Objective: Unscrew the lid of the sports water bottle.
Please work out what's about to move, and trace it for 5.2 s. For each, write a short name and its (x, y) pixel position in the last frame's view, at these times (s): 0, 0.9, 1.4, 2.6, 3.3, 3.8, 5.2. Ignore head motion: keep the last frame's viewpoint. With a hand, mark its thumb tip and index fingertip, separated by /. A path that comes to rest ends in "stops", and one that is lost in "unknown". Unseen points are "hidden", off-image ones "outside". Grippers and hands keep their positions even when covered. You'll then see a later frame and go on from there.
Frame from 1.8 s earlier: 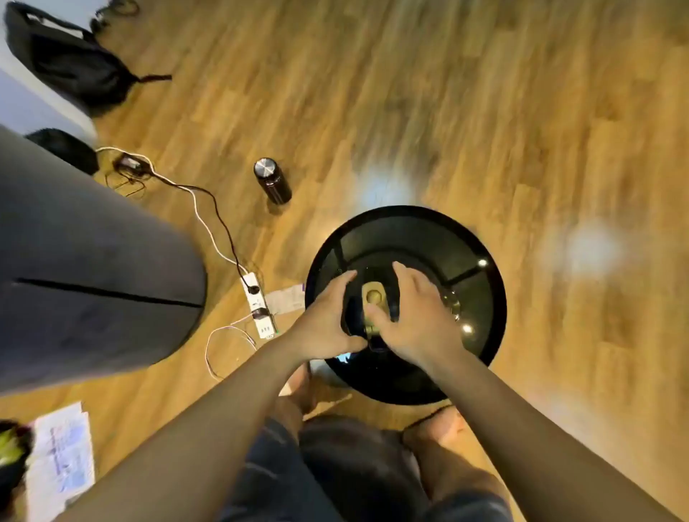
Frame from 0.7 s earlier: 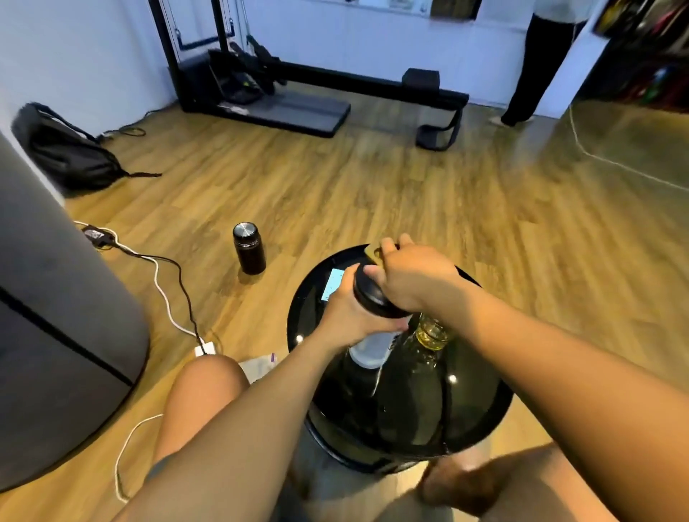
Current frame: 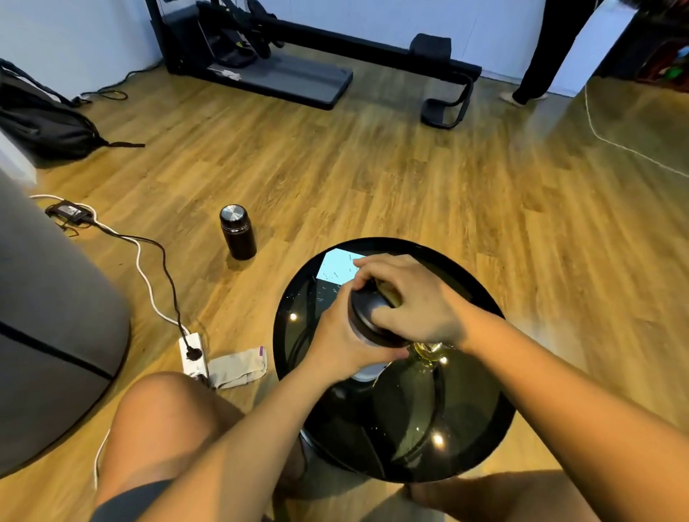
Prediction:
left hand: (405, 352)/(373, 284) (405, 353)/(373, 283) (405, 355)/(368, 286) (406, 353)/(371, 292) (408, 354)/(380, 294) (406, 355)/(376, 295) (399, 345)/(383, 302)
right hand: (369, 308)/(349, 283) (361, 311)/(348, 287) (358, 334)/(338, 293) (348, 303)/(357, 277) (333, 303)/(340, 292) (342, 309)/(341, 304) (339, 311)/(329, 305)

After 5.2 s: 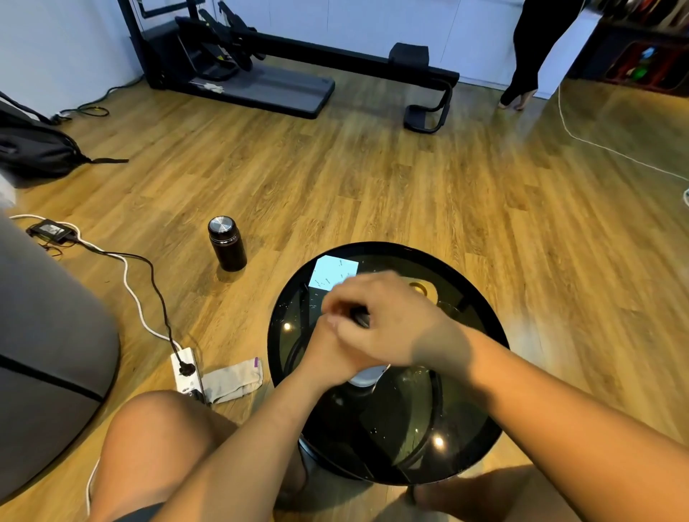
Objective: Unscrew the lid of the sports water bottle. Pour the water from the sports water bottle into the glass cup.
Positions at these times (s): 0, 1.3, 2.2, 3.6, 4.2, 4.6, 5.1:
translucent plastic shaker bottle: (367, 372) (366, 370) (369, 357) (378, 331) (386, 336) (393, 334) (424, 306)
black bottle lid with gold flip cap: (376, 312) (373, 311) (381, 308) (429, 330) (511, 392) (492, 381) (500, 386)
left hand: (393, 347)/(376, 305) (402, 356)/(370, 301) (405, 353)/(370, 294) (402, 350)/(367, 287) (411, 357)/(372, 288) (419, 358)/(388, 284) (432, 343)/(448, 266)
right hand: (332, 316)/(322, 310) (341, 311)/(334, 296) (349, 294)/(360, 279) (416, 326)/(436, 294) (554, 380)/(494, 358) (522, 369)/(482, 357) (530, 376)/(489, 362)

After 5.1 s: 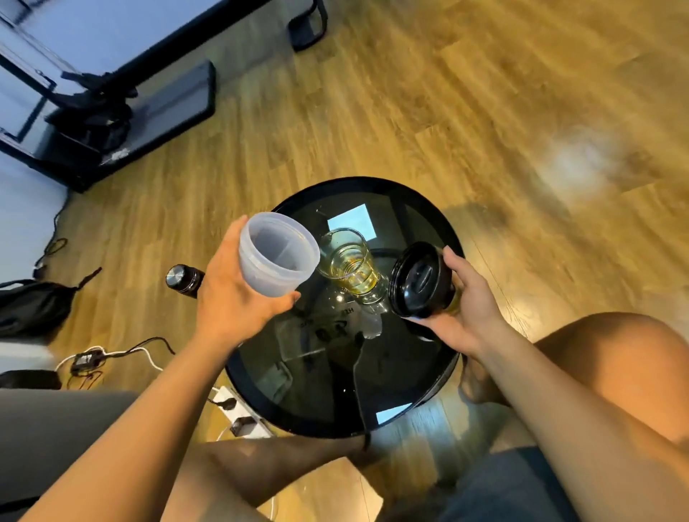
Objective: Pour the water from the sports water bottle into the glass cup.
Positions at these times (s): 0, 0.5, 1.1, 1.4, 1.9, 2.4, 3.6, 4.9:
translucent plastic shaker bottle: (262, 269) (257, 270) (252, 272) (249, 271) (246, 271) (243, 269) stops
left hand: (303, 296)/(256, 214) (298, 295)/(272, 218) (292, 288)/(272, 217) (288, 290)/(269, 214) (289, 290)/(268, 210) (286, 289)/(265, 208) (289, 287)/(270, 208) (288, 285)/(271, 203)

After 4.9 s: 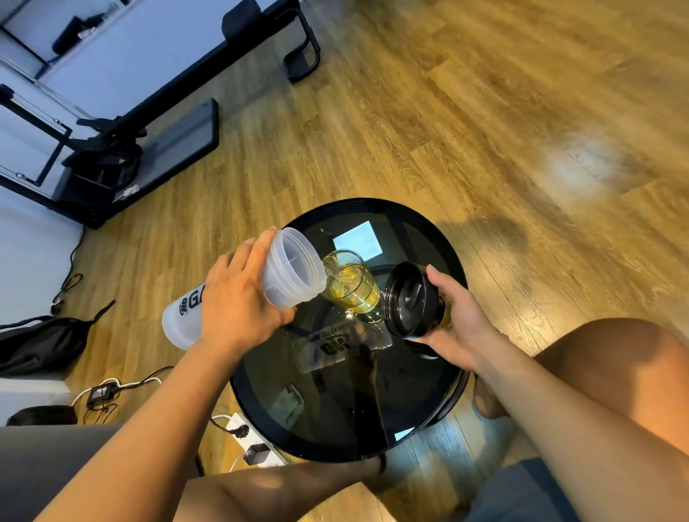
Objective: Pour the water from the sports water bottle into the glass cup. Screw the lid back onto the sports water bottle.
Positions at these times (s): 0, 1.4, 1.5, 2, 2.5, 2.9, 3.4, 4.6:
translucent plastic shaker bottle: (249, 292) (245, 285) (244, 285) (243, 284) (239, 280) (231, 277) (259, 275) (254, 380)
black bottle lid with gold flip cap: (413, 300) (414, 301) (414, 301) (415, 301) (414, 301) (414, 302) (417, 306) (188, 357)
left hand: (291, 309)/(270, 232) (287, 305)/(270, 228) (286, 304)/(270, 228) (286, 303)/(272, 227) (282, 300)/(274, 227) (284, 296)/(283, 228) (298, 290)/(252, 226) (288, 369)/(201, 336)
right hand: (420, 276)/(402, 279) (418, 277)/(399, 280) (419, 277)/(399, 280) (420, 277)/(399, 280) (422, 276)/(400, 279) (421, 275)/(401, 278) (424, 278)/(400, 287) (181, 407)/(162, 330)

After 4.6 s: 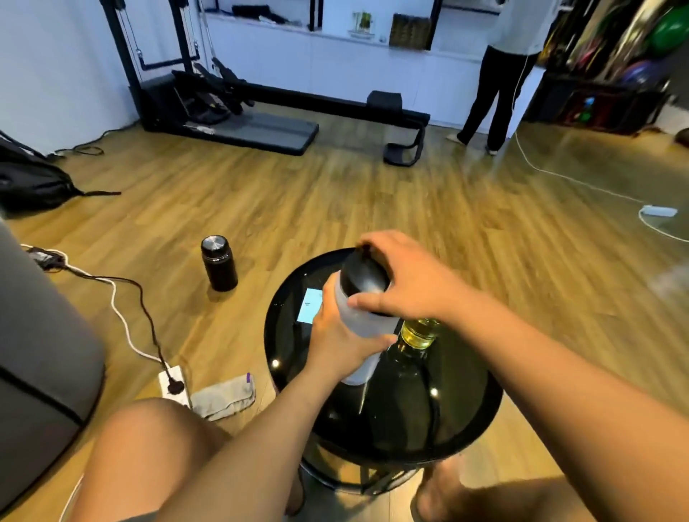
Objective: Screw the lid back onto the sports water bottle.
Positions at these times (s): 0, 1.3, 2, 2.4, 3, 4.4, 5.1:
translucent plastic shaker bottle: (363, 328) (367, 336) (378, 341) (361, 348) (357, 345) stops
black bottle lid with gold flip cap: (370, 273) (362, 296) (366, 287) (364, 289) (362, 286) stops
left hand: (395, 338)/(349, 269) (387, 332)/(338, 280) (399, 319)/(338, 279) (398, 325)/(340, 276) (396, 329)/(347, 287) (387, 338)/(343, 291) (387, 335)/(355, 287)
right hand: (346, 302)/(353, 244) (328, 294)/(345, 263) (329, 291)/(350, 268) (330, 298)/(356, 262) (326, 271)/(361, 258) (325, 274)/(342, 270) (326, 271)/(343, 268)

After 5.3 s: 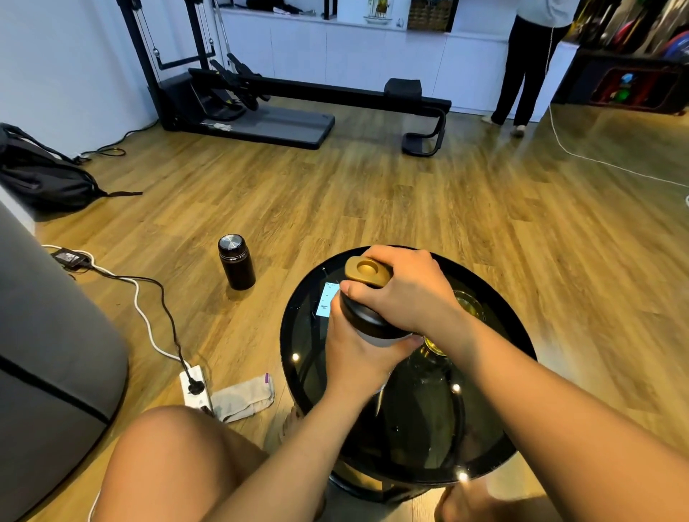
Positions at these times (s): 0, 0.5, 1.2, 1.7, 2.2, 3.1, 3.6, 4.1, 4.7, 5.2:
translucent plastic shaker bottle: (377, 353) (378, 354) (377, 351) (378, 352) (378, 350) (375, 345) (377, 340) stops
right hand: (342, 280)/(362, 275) (344, 282)/(362, 276) (353, 291)/(362, 275) (356, 295)/(370, 235) (353, 311)/(367, 279) (393, 331)/(344, 262) (365, 331)/(351, 268) (369, 324)/(354, 267) (352, 310)/(359, 268) (353, 272)/(368, 264)

